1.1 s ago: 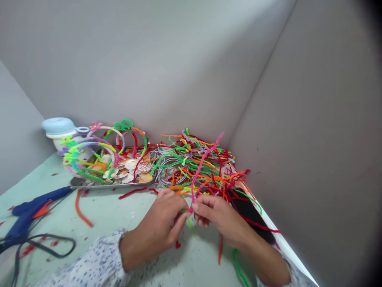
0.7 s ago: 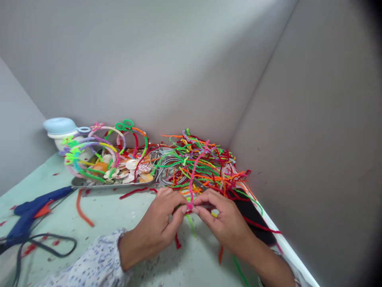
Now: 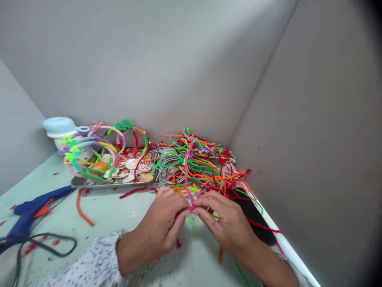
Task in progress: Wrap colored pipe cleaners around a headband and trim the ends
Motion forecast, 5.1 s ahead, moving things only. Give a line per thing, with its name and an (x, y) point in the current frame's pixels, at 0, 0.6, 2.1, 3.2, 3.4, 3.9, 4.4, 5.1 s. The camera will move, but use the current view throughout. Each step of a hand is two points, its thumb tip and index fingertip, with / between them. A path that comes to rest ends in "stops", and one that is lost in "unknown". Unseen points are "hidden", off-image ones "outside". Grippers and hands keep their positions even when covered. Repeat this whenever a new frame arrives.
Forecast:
headband partly wrapped in pipe cleaners: (193, 207) (193, 209) (190, 202) (186, 206) (186, 206) (187, 208) (186, 209) (188, 204)
long pink pipe cleaner: (186, 167) (187, 176) (191, 211) (192, 217) (191, 219) (196, 226) (207, 233) (235, 206)
left hand: (188, 213)/(192, 216) (187, 215)/(190, 221) (187, 202)/(190, 207) (189, 206)/(189, 215) (189, 206)/(189, 215) (190, 207)/(191, 215) (190, 208)/(192, 216) (182, 207)/(188, 208)
right hand: (197, 208)/(192, 207) (198, 212)/(195, 216) (201, 206)/(193, 200) (196, 210)/(193, 206) (195, 210)/(193, 207) (198, 213)/(194, 208) (199, 211)/(195, 210) (191, 202)/(187, 206)

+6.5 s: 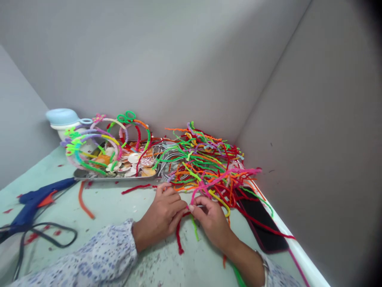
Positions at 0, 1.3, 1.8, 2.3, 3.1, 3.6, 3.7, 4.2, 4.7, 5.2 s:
long pink pipe cleaner: (221, 177) (210, 168) (204, 167) (207, 173) (204, 175) (204, 172) (203, 172) (203, 173) (201, 170) (199, 171)
right hand: (190, 205)/(192, 211) (196, 202)/(198, 194) (191, 211)/(192, 208) (190, 209)/(190, 205) (189, 209)/(190, 210) (192, 206)/(192, 208) (193, 207)/(192, 209) (192, 205)/(191, 207) (193, 203)/(191, 203) (193, 202)/(192, 208)

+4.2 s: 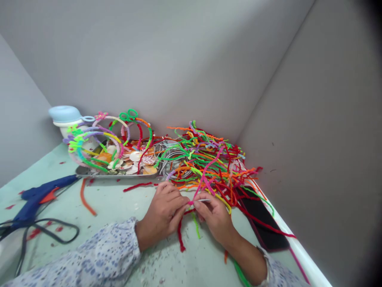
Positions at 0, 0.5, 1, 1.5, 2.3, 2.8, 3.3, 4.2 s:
long pink pipe cleaner: (205, 171) (204, 167) (202, 168) (198, 170) (230, 178) (251, 214) (250, 219) (248, 254)
right hand: (194, 202)/(193, 205) (195, 200)/(193, 200) (195, 199)/(194, 205) (204, 196)/(202, 180) (203, 195)/(198, 194) (193, 210)/(194, 201) (193, 207)/(193, 209) (196, 209)/(193, 208)

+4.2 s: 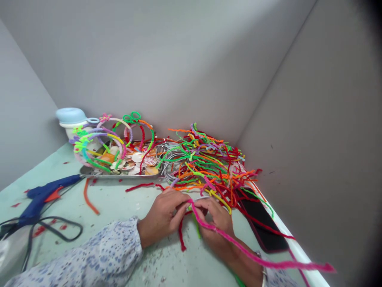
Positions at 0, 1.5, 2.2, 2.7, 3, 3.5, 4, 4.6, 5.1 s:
headband partly wrapped in pipe cleaners: (195, 200) (195, 203) (196, 203) (196, 203) (196, 204) (196, 206) stops
long pink pipe cleaner: (248, 254) (223, 254) (231, 260) (242, 245) (245, 236) (243, 228) (244, 219) (242, 212) (243, 207)

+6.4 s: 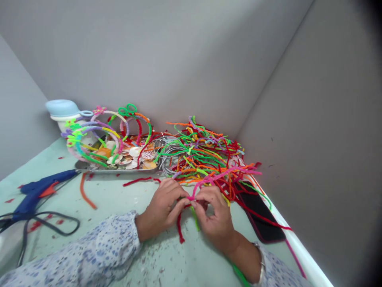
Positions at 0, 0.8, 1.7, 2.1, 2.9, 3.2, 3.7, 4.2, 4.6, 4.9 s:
headband partly wrapped in pipe cleaners: (194, 199) (195, 200) (194, 199) (195, 200) (195, 199) (195, 199) (195, 200) (197, 197) (195, 193) (195, 191)
long pink pipe cleaner: (224, 174) (218, 178) (220, 175) (221, 176) (217, 175) (217, 175) (217, 175) (216, 175) stops
left hand: (189, 200)/(190, 202) (189, 200)/(191, 202) (189, 200)/(191, 203) (189, 201)/(191, 202) (188, 200)/(191, 202) (189, 199)/(190, 201) (189, 200)/(190, 201) (186, 198)/(191, 199) (183, 194)/(186, 195) (181, 194)/(186, 193)
right hand: (196, 202)/(196, 199) (196, 203)/(193, 197) (196, 201)/(193, 201) (196, 200)/(195, 200) (197, 201)/(194, 202) (196, 200)/(194, 200) (197, 201)/(194, 202) (200, 198)/(200, 184) (198, 201)/(198, 187) (200, 201)/(201, 198)

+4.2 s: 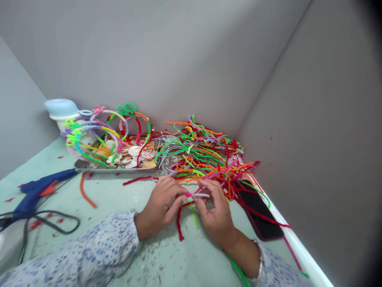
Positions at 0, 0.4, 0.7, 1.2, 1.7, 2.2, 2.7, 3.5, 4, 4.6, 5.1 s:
headband partly wrapped in pipe cleaners: (196, 195) (194, 191) (194, 189) (191, 186) (195, 191) (192, 196) (195, 194) (192, 197) (191, 197) (189, 195) (189, 193)
long pink pipe cleaner: (215, 174) (213, 174) (212, 174) (220, 170) (249, 238) (247, 241) (260, 242) (262, 237) (260, 232) (249, 240) (246, 219)
left hand: (185, 196)/(190, 197) (182, 193)/(185, 193) (180, 192)/(185, 191) (179, 192)/(184, 189) (184, 197)/(189, 195) (186, 199)/(190, 200) (189, 195)/(191, 200) (189, 196)/(192, 197) (187, 198)/(191, 198) stops
right hand: (199, 196)/(199, 182) (197, 199)/(197, 185) (199, 199)/(200, 197) (190, 204)/(188, 191) (195, 202)/(193, 199) (196, 201)/(195, 195) (196, 201)/(201, 196) (195, 202)/(193, 201) (194, 202)/(192, 200) (193, 198)/(191, 195) (193, 196)/(192, 195)

